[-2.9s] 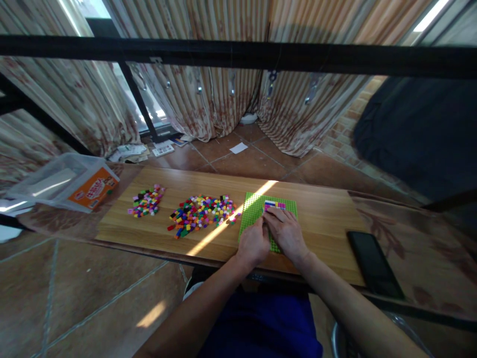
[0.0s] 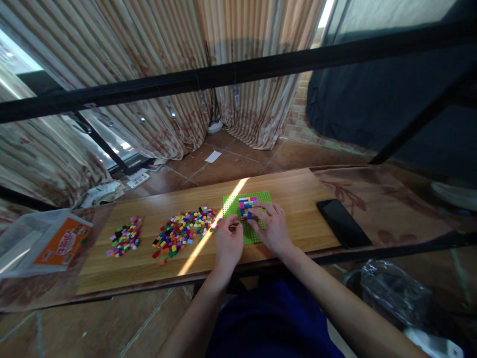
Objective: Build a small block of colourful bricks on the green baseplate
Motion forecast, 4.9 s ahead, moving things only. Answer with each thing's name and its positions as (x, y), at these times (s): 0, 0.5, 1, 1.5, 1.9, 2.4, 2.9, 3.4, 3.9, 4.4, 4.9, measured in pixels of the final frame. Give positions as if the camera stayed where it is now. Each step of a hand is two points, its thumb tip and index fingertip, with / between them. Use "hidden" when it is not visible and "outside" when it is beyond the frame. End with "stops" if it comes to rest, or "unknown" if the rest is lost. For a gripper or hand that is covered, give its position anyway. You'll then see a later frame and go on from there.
left hand: (240, 225)/(240, 216) (239, 215)/(237, 210) (244, 215)/(240, 210) (241, 213)/(242, 211) (244, 211)/(242, 208) (246, 212)/(243, 208) (245, 213)/(243, 209) (219, 227)/(221, 229) (162, 266)/(162, 259) (165, 252)/(161, 242) (155, 243)/(161, 235)
right hand: (250, 221)/(248, 213) (247, 215)/(243, 208) (249, 218)/(245, 209) (247, 216)/(246, 214) (248, 216)/(246, 214) (249, 216)/(246, 213) (257, 217)/(252, 214) (263, 224)/(258, 220) (223, 254)/(218, 252) (213, 267)/(209, 265) (213, 265)/(209, 264)

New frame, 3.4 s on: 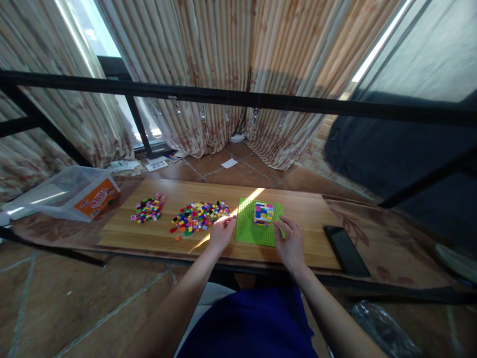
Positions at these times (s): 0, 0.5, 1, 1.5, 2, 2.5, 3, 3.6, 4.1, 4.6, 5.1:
small blue brick: hidden hidden hidden hidden hidden (191, 214) (214, 218) (211, 228) (211, 228) (208, 231) (204, 234)
left hand: (235, 220)/(236, 223) (177, 240)/(177, 235) (181, 229)/(179, 221) (174, 220)/(180, 214) (178, 218)/(182, 214) (191, 216)/(190, 214) (179, 225)/(178, 223) (150, 257)/(149, 255) (209, 226)/(208, 220) (212, 226)/(213, 226) (207, 227)/(208, 228)
right hand: (276, 227)/(271, 224) (235, 244)/(229, 241) (222, 253)/(217, 252) (222, 252)/(217, 251) (222, 251)/(216, 250) (212, 229)/(210, 224) (212, 222)/(213, 221) (213, 230)/(216, 227) (213, 231)/(215, 227) (212, 235)/(209, 232) (217, 237)/(214, 234)

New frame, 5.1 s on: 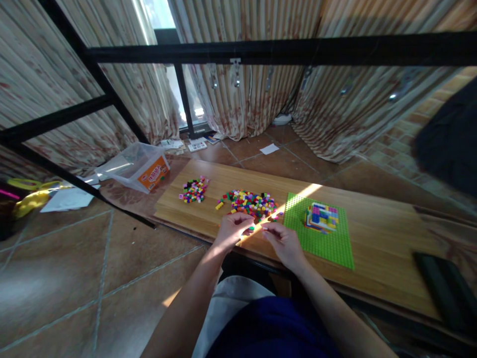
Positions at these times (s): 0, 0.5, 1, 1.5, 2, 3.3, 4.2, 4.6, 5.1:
long yellow brick: (219, 206) (219, 206) (219, 206) (219, 206) (219, 206) (235, 211) (271, 236) (260, 227) (259, 225)
small blue brick: (252, 228) (246, 230) (240, 233) (240, 233) hidden hidden hidden hidden hidden
small pale lilac brick: hidden hidden (258, 255) (263, 261) (260, 225) hidden hidden hidden hidden
left hand: (256, 220)/(255, 220) (248, 227)/(248, 222) (261, 253)/(259, 247) (257, 265)/(257, 261) (241, 240)/(243, 240) (236, 217)/(235, 217) (230, 228)/(229, 222) (233, 224)/(234, 215) (224, 215)/(226, 208)
right hand: (264, 232)/(260, 228) (265, 229)/(258, 224) (260, 259)/(255, 257) (263, 265)/(260, 263) (260, 230)/(256, 221) (265, 229)/(260, 223) (278, 240)/(274, 239) (267, 229)/(262, 228) (272, 219)/(267, 217)

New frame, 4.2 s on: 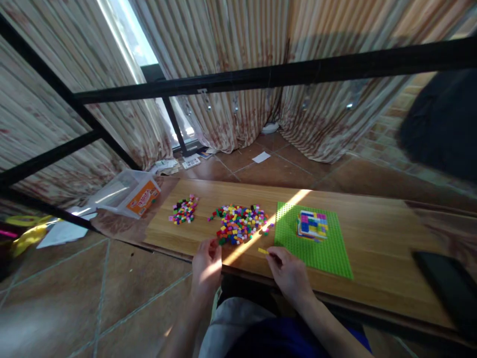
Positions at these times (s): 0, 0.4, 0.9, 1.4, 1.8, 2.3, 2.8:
long yellow brick: (263, 252) (251, 243) (251, 241) (251, 241) (251, 241) (251, 241) hidden
small pink brick: hidden hidden hidden hidden hidden (252, 210) (249, 246)
left hand: (220, 248)/(220, 241) (224, 243)/(225, 232) (215, 235)/(216, 227) (210, 227)/(212, 222) (210, 227)/(212, 222) (210, 226)/(210, 222) (254, 249)/(256, 252)
right hand: (270, 256)/(266, 255) (258, 245)/(255, 244) (263, 233)/(259, 231) (262, 211)/(262, 212) (258, 212)/(257, 212) (253, 214)/(250, 212) (255, 254)/(250, 249)

